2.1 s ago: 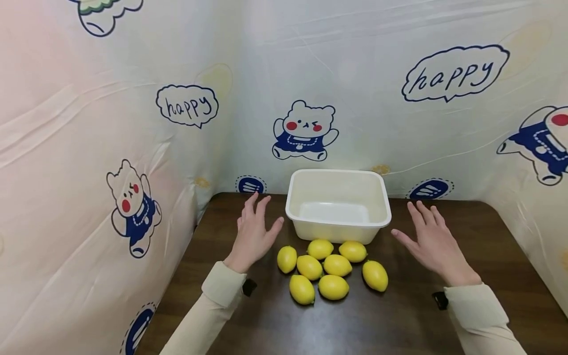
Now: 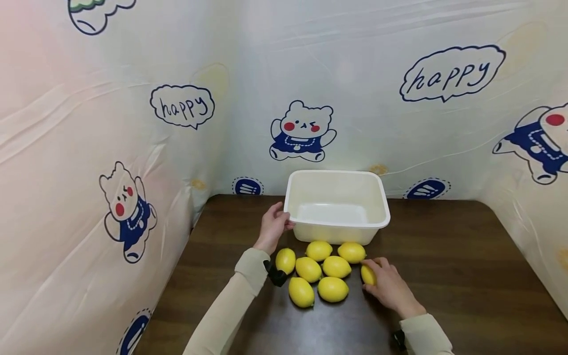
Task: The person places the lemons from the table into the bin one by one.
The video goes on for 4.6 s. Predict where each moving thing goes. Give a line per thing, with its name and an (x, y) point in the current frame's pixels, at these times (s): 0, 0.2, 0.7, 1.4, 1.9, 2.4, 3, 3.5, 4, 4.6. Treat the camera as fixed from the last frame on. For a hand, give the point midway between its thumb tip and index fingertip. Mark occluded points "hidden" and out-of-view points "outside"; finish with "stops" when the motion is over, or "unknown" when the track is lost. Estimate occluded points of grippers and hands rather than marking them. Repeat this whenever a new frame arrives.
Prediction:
yellow lemon: (370, 275) (370, 274) (372, 275) (378, 271) (385, 267) (394, 257) (399, 239) (393, 223) (384, 213) (372, 204)
right hand: (355, 275) (356, 274) (359, 275) (365, 271) (371, 265) (379, 254) (385, 237) (380, 220) (373, 212) (362, 203)

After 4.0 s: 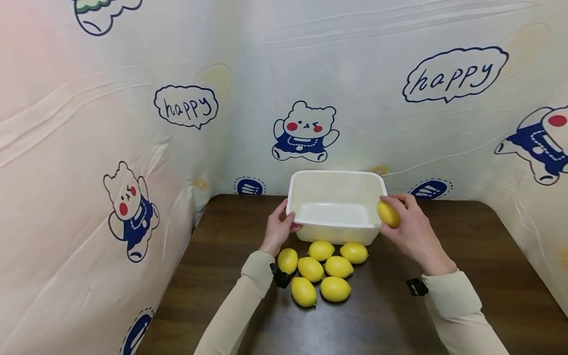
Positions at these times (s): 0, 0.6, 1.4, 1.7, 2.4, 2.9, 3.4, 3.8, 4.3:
yellow lemon: (389, 213) (375, 204) (368, 203) (367, 203) (335, 212) stops
right hand: (376, 212) (365, 203) (358, 203) (357, 204) (361, 204) (356, 216) (348, 232) (333, 257) (323, 282)

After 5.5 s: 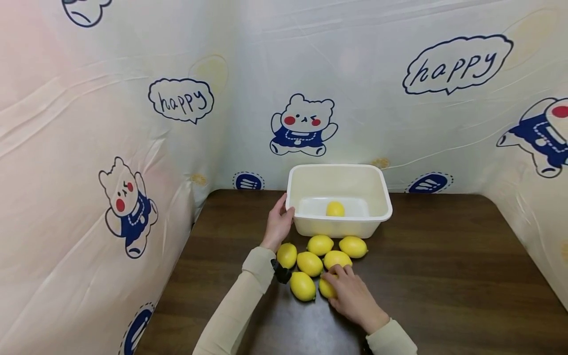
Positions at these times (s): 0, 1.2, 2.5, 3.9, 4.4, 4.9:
yellow lemon: (330, 286) (332, 290) (333, 285) (350, 247) (354, 230) (360, 213)
right hand: (318, 289) (319, 295) (321, 289) (335, 249) (340, 233) (347, 216)

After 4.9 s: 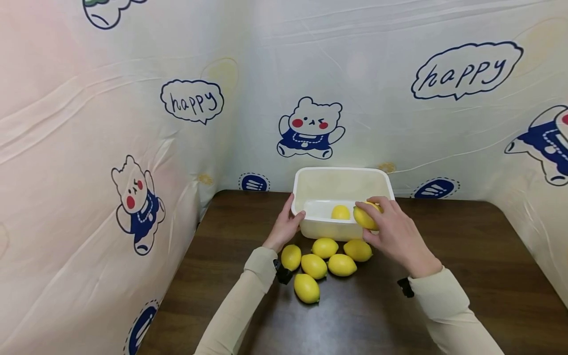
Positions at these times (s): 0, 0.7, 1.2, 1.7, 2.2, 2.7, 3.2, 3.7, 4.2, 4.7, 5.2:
yellow lemon: (367, 215) (373, 203) (373, 201) (372, 200) (362, 216) (362, 216) hidden hidden hidden hidden hidden
right hand: (354, 218) (361, 205) (362, 201) (361, 200) (362, 199) (364, 204) (369, 210) (358, 224) (344, 249) (338, 258) (332, 264)

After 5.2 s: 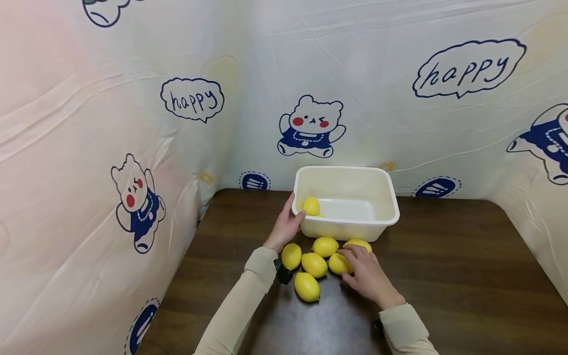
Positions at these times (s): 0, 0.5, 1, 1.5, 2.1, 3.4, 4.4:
right hand: (332, 263) (328, 266) (327, 268) (327, 272) (327, 274) (327, 275) (331, 259)

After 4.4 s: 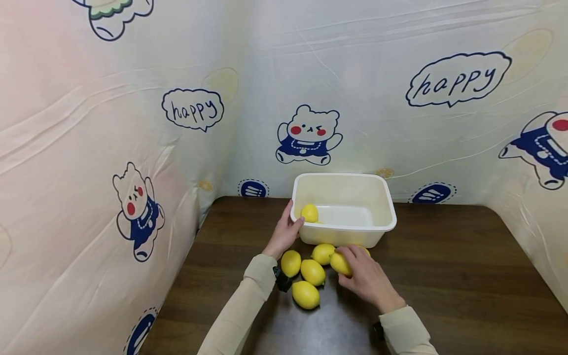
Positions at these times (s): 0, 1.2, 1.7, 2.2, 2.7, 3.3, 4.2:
yellow lemon: (343, 263) (355, 244) (361, 234) (368, 224) (371, 220) (375, 214) (373, 210)
right hand: (330, 264) (343, 243) (351, 234) (358, 224) (361, 220) (365, 214) (364, 209)

